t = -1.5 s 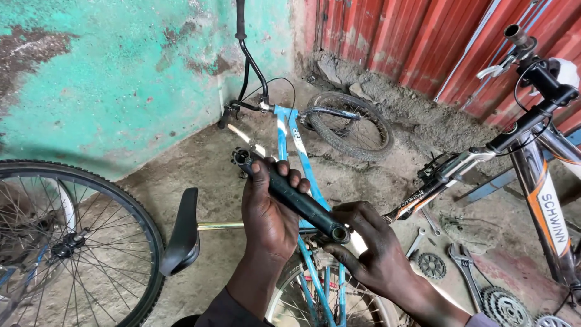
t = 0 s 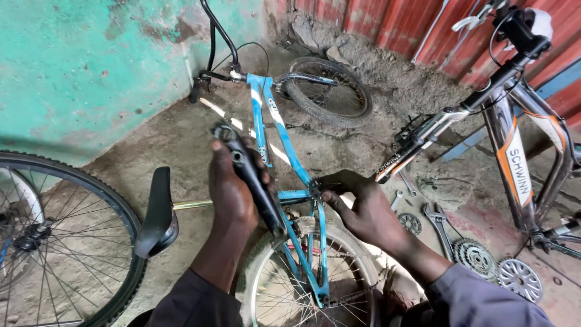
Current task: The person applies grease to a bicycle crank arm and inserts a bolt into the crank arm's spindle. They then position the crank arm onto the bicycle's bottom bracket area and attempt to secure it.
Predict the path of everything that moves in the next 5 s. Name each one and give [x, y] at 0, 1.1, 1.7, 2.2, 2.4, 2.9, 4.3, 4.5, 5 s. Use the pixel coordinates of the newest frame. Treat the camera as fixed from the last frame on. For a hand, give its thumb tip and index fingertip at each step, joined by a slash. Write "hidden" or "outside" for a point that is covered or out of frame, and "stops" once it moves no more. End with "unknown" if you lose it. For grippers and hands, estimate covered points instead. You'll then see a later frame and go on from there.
black crank arm with pedal: [251, 180] [271, 220] [280, 188] [268, 173] [275, 176] [306, 180] [317, 163] [317, 161] [330, 174]
left hand: [207, 141]/[245, 143] [276, 203]/[282, 206] [276, 164]/[286, 177] [261, 145]/[275, 157] [272, 148]/[283, 158] [310, 161]/[311, 149] [316, 179]/[312, 156] [319, 178]/[314, 157] [321, 176]/[315, 156]
right hand: [316, 197]/[318, 188] [296, 269]/[309, 233] [335, 173]/[334, 154] [341, 157]/[333, 155] [333, 161]/[330, 153] [320, 176]/[315, 173] [322, 180]/[326, 157] [316, 179]/[326, 150] [334, 168]/[327, 178]

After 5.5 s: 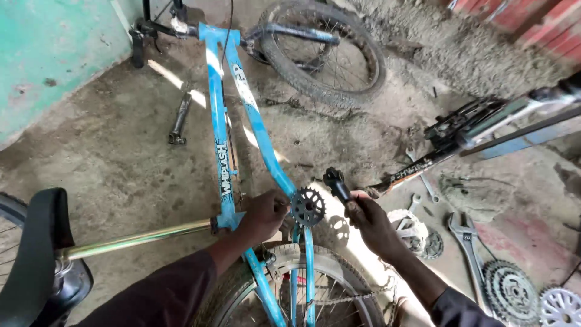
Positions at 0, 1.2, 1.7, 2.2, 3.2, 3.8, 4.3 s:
black crank arm with pedal: [345, 195] [339, 194] [341, 201] [349, 202] [335, 210] [338, 213] [338, 215]
small dark bolt: hidden [277, 192] [283, 202] [283, 185] [288, 198] stops
left hand: [290, 212]/[287, 208] [285, 194]/[286, 195] [289, 207]/[288, 209] [292, 187]/[292, 185] [295, 202]/[292, 200] stops
right hand: [350, 206]/[344, 207] [325, 210]/[331, 207] [323, 213]/[331, 216] [359, 199]/[340, 208] [331, 215]/[328, 199] [333, 221]/[334, 199] [332, 223]/[330, 203]

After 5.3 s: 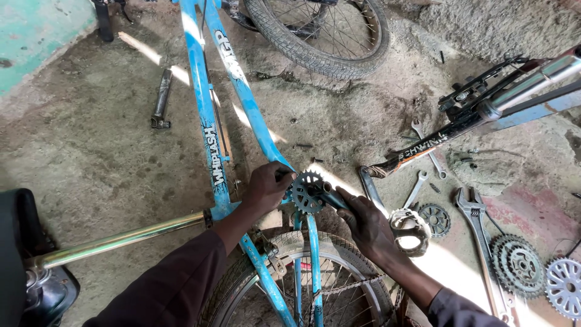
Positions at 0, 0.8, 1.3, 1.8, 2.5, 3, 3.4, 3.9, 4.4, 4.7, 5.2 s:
black crank arm with pedal: [340, 202] [356, 185] [354, 165] [349, 178] [350, 174] [352, 190] [359, 189] [355, 203] stops
blue BMX bicycle: [247, 156] [247, 156] [247, 156] [247, 156] [247, 156] [251, 160] [252, 167] [250, 175] [251, 177] [254, 178] [251, 172]
small dark bolt: [281, 174] [283, 191] [270, 182] [278, 189] [285, 193] hidden hidden hidden hidden hidden hidden
left hand: [291, 175]/[290, 176] [290, 195]/[284, 204] [278, 181]/[278, 184] [290, 186]/[280, 201] [279, 198]/[281, 188] [287, 221]/[279, 188] [279, 214]/[282, 200] [276, 224]/[276, 207] [285, 226]/[271, 221] [278, 230]/[269, 224] [278, 215]/[273, 205]
right hand: [337, 210]/[337, 187] [356, 202]/[352, 183] [356, 181]/[345, 155] [350, 191]/[346, 181] [342, 188]/[338, 169] [348, 205]/[337, 181] [356, 202]/[345, 177] [354, 217]/[345, 197] stops

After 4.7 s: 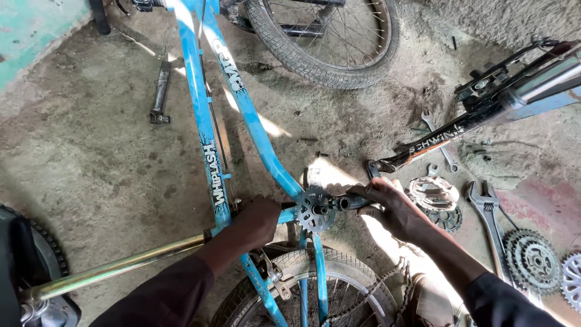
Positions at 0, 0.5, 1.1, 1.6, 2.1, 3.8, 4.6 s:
black crank arm with pedal: [361, 201] [362, 198] [362, 203] [364, 204] [359, 204] [346, 208] [339, 206]
left hand: [280, 226]/[270, 219] [279, 211]/[274, 199] [276, 197]/[278, 197] [270, 196]/[268, 201] [296, 199]/[282, 209] stops
right hand: [357, 215]/[347, 192] [357, 214]/[350, 191] [358, 218]/[352, 195] [359, 219]/[352, 195] [350, 216]/[347, 193] [334, 214]/[342, 202] [329, 217]/[329, 198]

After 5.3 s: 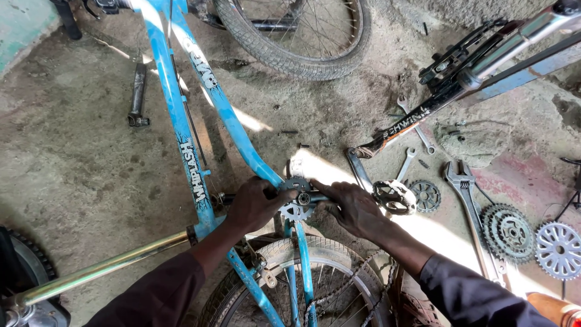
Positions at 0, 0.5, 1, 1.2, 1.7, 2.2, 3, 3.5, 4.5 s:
black crank arm with pedal: [325, 198] [325, 196] [325, 199] [327, 204] [322, 200] [325, 201] [360, 192] [359, 200] [465, 208]
left hand: [293, 191]/[270, 206] [304, 203]/[272, 213] [299, 203]/[273, 214] [299, 204]/[273, 214] [295, 202]/[270, 213] [284, 195]/[269, 215] [284, 196]/[266, 216] [283, 194]/[269, 215] [276, 188]/[261, 205]
right hand: [317, 204]/[315, 184] [318, 203]/[312, 180] [321, 203]/[325, 203] [323, 205]/[326, 206] [323, 207]/[326, 204] [323, 208]/[326, 205] [356, 189]/[358, 203] [368, 176]/[346, 216] [448, 224]/[457, 233]

